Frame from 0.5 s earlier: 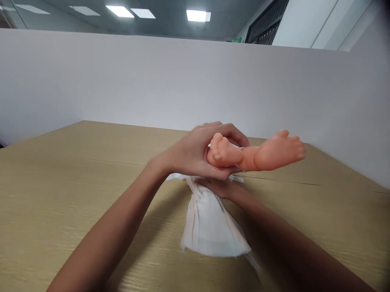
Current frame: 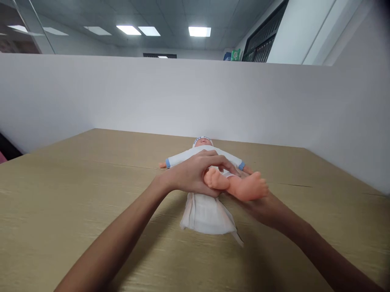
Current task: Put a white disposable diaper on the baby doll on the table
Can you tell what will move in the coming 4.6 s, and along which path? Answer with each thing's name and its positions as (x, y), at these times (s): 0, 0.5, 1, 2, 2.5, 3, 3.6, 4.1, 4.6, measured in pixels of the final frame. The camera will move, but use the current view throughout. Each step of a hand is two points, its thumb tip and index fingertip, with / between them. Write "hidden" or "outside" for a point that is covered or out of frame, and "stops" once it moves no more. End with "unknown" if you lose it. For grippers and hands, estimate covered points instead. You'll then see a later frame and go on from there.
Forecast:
baby doll in white outfit: (205, 161) (208, 169) (205, 168) (206, 181) stops
white disposable diaper: hidden (206, 208) (206, 208) (208, 201) (205, 172) (206, 190) (209, 197) (208, 202) (206, 203)
left hand: (219, 191)/(235, 179) (187, 222)/(196, 211) (169, 219)/(196, 215) (196, 209)/(197, 209) (199, 153)/(198, 150) (199, 165)/(199, 170) (222, 175)/(221, 174) (231, 194)/(226, 179) (229, 194)/(227, 169)

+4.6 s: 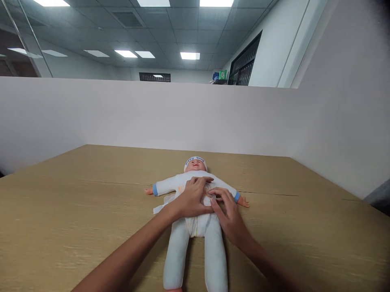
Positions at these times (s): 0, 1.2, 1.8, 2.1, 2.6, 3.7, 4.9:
white disposable diaper: (196, 221) (195, 221) (195, 222) (195, 222) (196, 218) (198, 212) (198, 215)
right hand: (211, 201)/(208, 194) (183, 196)/(191, 196) (178, 201)/(177, 203) (185, 196)/(191, 194) (192, 190)/(193, 194) (205, 237)/(206, 242) (208, 233)/(208, 233)

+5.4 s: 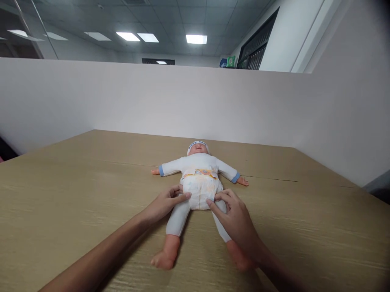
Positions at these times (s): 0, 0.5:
left hand: (193, 195)/(193, 195) (182, 193)/(181, 186)
right hand: (210, 199)/(213, 203) (224, 206)/(220, 203)

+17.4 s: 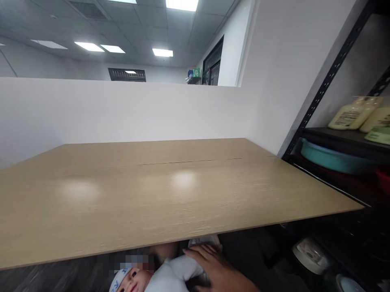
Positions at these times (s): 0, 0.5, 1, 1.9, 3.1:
baby doll in white outfit: (171, 280) (157, 287) (190, 256) (181, 197) (176, 160)
right hand: outside/(185, 253) outside/(167, 276) (218, 229)/(210, 214) (208, 190)/(209, 188) (196, 159)/(198, 154)

